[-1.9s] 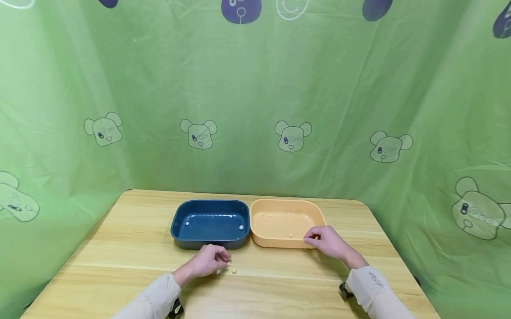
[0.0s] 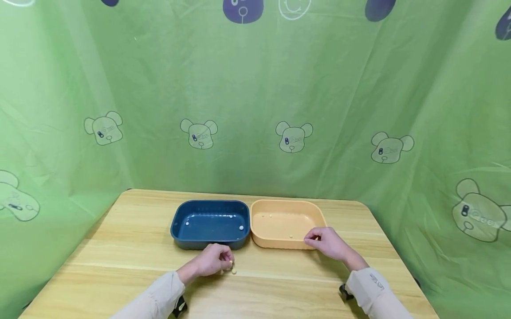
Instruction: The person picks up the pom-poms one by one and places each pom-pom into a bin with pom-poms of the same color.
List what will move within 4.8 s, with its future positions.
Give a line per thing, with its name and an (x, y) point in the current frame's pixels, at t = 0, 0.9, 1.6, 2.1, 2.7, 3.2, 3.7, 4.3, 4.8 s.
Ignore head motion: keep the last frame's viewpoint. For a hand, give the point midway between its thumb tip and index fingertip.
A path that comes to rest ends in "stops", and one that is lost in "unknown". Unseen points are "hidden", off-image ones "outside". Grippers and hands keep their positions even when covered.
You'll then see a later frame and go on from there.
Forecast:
small yellow pom-pom: (235, 261) (242, 252) (256, 243) (266, 235) (275, 231) (279, 231) (284, 230) (290, 233) (295, 235)
left hand: (244, 261) (255, 252) (269, 242) (280, 235) (288, 231) (292, 232) (296, 230) (295, 228) (276, 225)

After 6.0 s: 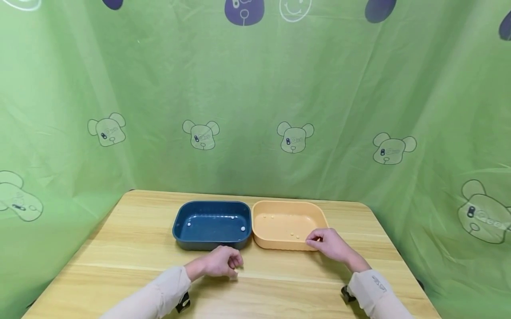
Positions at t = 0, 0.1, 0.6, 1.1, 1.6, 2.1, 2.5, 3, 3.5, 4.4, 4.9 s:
small yellow pom-pom: (236, 271) (236, 271) (236, 271) (236, 272) (247, 275) (259, 270) (264, 261) (265, 248) (271, 235) (282, 232) (283, 230)
left hand: (252, 270) (252, 271) (250, 272) (250, 273) (261, 276) (273, 271) (278, 262) (279, 249) (286, 237) (296, 232) (296, 230)

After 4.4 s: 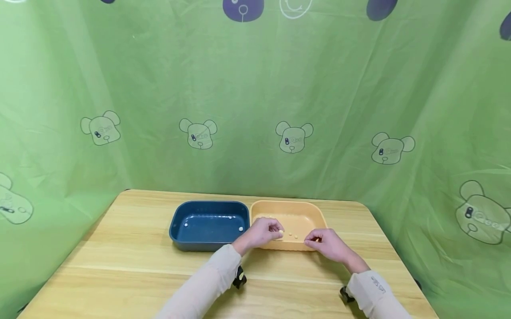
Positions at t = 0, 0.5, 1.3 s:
small yellow pom-pom: (281, 232) (281, 230) (291, 237)

